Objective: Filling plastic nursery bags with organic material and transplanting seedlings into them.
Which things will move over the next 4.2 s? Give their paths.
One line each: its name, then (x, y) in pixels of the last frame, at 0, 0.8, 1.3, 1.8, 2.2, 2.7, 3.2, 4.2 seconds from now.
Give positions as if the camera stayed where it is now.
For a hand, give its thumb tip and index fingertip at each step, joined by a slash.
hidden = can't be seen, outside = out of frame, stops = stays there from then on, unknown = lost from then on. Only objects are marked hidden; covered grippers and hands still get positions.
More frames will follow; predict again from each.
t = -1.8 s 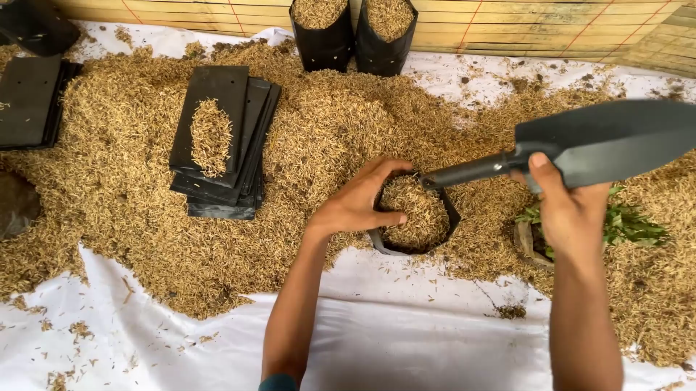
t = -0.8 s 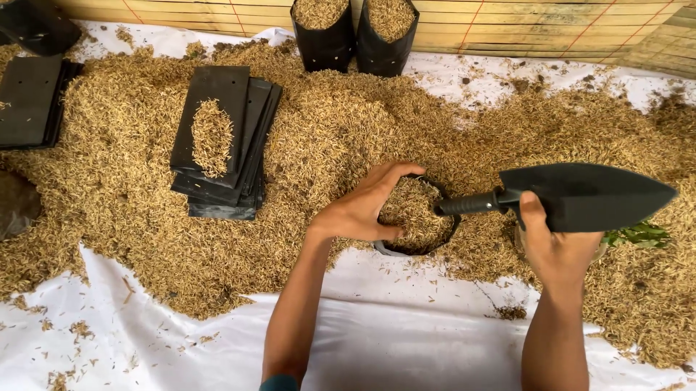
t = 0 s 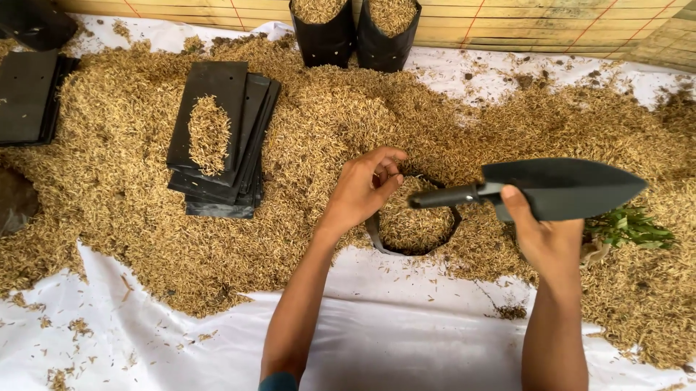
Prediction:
black hand trowel: (530, 189) (546, 190) (538, 180) (540, 183) (553, 192) (521, 162) (471, 164) (471, 164)
left hand: (393, 179)/(404, 154) (397, 199)/(411, 160) (394, 192)/(406, 155) (401, 194)/(409, 155) (389, 201)/(409, 165) (417, 194)/(418, 191) (436, 199)/(445, 182) (516, 251)/(552, 225)
right hand: (505, 191)/(514, 181) (529, 197)/(547, 174) (521, 180)/(550, 159) (523, 182)/(532, 176) (530, 187)/(535, 191) (513, 157)/(527, 154) (523, 200)/(518, 175) (583, 260)/(574, 244)

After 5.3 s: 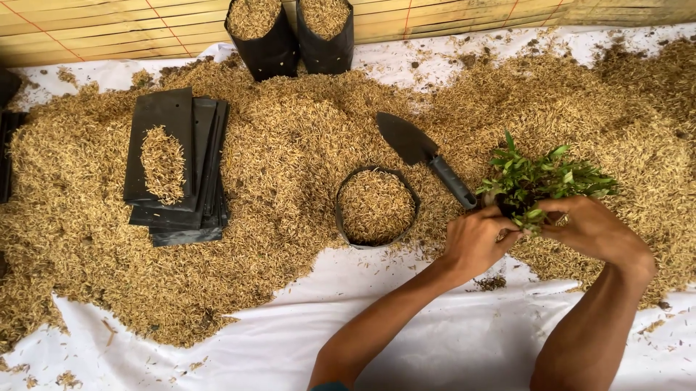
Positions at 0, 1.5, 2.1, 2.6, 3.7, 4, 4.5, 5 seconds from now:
small green seedling: (530, 218) (473, 190) (365, 171) (371, 190) (371, 194) (367, 191) (369, 199) (370, 193)
left hand: (508, 229)/(515, 221) (432, 210)/(439, 204) (352, 197)/(354, 189) (356, 204)/(360, 197) (356, 209)/(357, 204) (350, 213)/(355, 199) (344, 216)/(351, 203) (353, 215)/(359, 203)
right hand: (544, 236)/(529, 219) (456, 199)/(458, 192) (405, 208)/(375, 216) (401, 206)/(374, 207) (385, 205)/(375, 198) (389, 204)/(372, 196) (381, 219)/(366, 199) (371, 210)/(372, 204)

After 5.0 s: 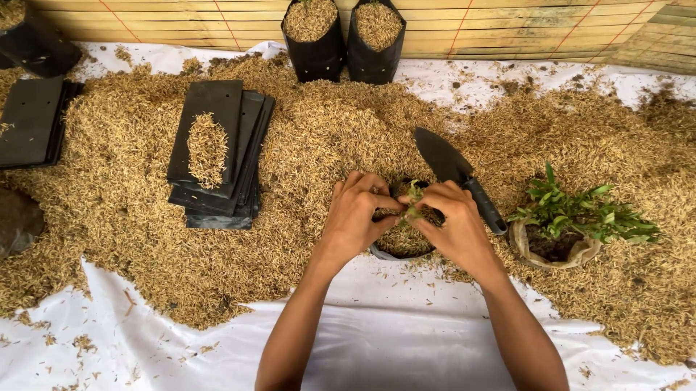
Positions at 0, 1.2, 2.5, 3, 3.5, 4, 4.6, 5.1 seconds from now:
small green seedling: (411, 202) (405, 198) (407, 183) (405, 194) (412, 211) (412, 198) (411, 193) (412, 189)
left hand: (391, 221)/(398, 211) (393, 211)/(399, 200) (398, 208)/(400, 198) (394, 213)/(398, 201) (401, 216)/(404, 208) (396, 213)/(400, 206) (400, 211)/(405, 203) (400, 207)/(405, 197)
right hand: (409, 220)/(412, 213) (421, 208)/(421, 208) (431, 217)/(415, 211) (438, 226)/(416, 221) (433, 224)/(427, 211) (415, 215)/(422, 214) (425, 206)/(411, 197) (423, 200)/(429, 184)

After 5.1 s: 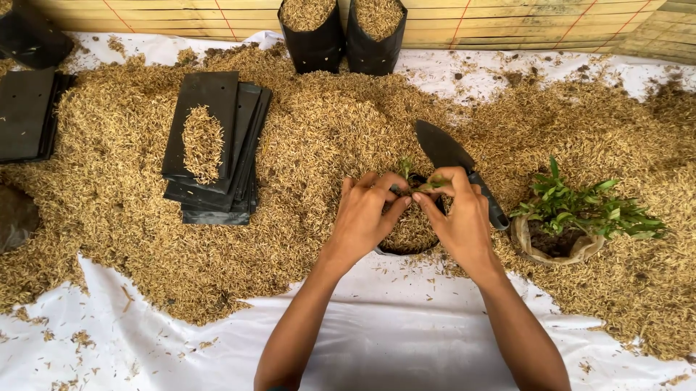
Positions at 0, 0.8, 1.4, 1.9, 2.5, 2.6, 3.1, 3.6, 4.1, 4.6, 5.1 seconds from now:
small green seedling: (413, 184) (417, 183) (417, 191) (423, 183) (427, 188) (427, 188) (427, 187) (418, 188) (418, 199) (412, 203) (415, 205)
left hand: (401, 202)/(406, 192) (406, 197)/(409, 195) (398, 206)/(400, 200) (398, 209)/(406, 200) (397, 207)/(406, 199) (398, 208)/(406, 200) (399, 204)/(406, 195) (400, 207)/(407, 198) (404, 211)/(407, 203) (398, 212)/(399, 205) (399, 214)/(400, 207)
right hand: (425, 195)/(431, 179) (422, 196)/(427, 176) (418, 203)/(423, 176) (422, 198)/(430, 170) (424, 204)/(428, 171) (421, 202)/(424, 170) (421, 208)/(428, 166) (426, 203)/(433, 161) (433, 220)/(430, 177) (421, 220)/(415, 216) (431, 211)/(413, 206)

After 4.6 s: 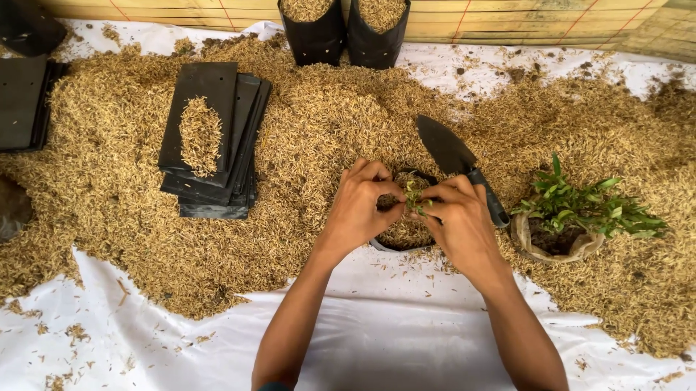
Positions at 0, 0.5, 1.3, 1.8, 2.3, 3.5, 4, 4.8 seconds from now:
black hand trowel: (461, 161) (461, 161) (461, 161) (461, 161) (461, 161) (463, 160) (472, 156) (510, 99)
left hand: (400, 208)/(401, 201) (401, 210)/(403, 203) (391, 225)/(398, 194) (399, 214)/(404, 202) (397, 213)/(401, 205) (404, 211)/(398, 206) (403, 211)/(396, 204) (394, 215)/(389, 205)
right hand: (423, 216)/(417, 212) (433, 207)/(415, 202) (414, 207)/(424, 212) (423, 213)/(421, 205) (419, 215)/(415, 206) (465, 196)/(474, 171) (493, 185)/(492, 156) (525, 116)/(536, 99)

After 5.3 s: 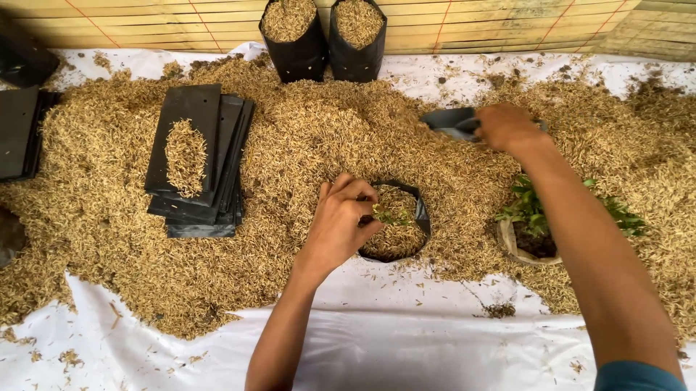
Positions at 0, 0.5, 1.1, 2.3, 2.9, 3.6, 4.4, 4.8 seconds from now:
black hand trowel: (470, 125) (474, 116) (466, 166) (425, 167) (437, 164) (491, 127) (474, 123) (500, 166)
left hand: (379, 224)/(377, 216) (379, 227)/(380, 216) (386, 227)/(376, 216) (381, 226)/(385, 212) (383, 224)/(388, 201) (390, 231)/(391, 204) (377, 242)/(383, 207) (348, 256)/(365, 242)
right hand: (484, 138)/(479, 137) (484, 115)/(492, 119) (490, 164)/(486, 152) (418, 218)/(431, 177) (454, 209)/(450, 163) (517, 132)/(492, 124) (489, 130)/(492, 131) (535, 178)/(527, 158)

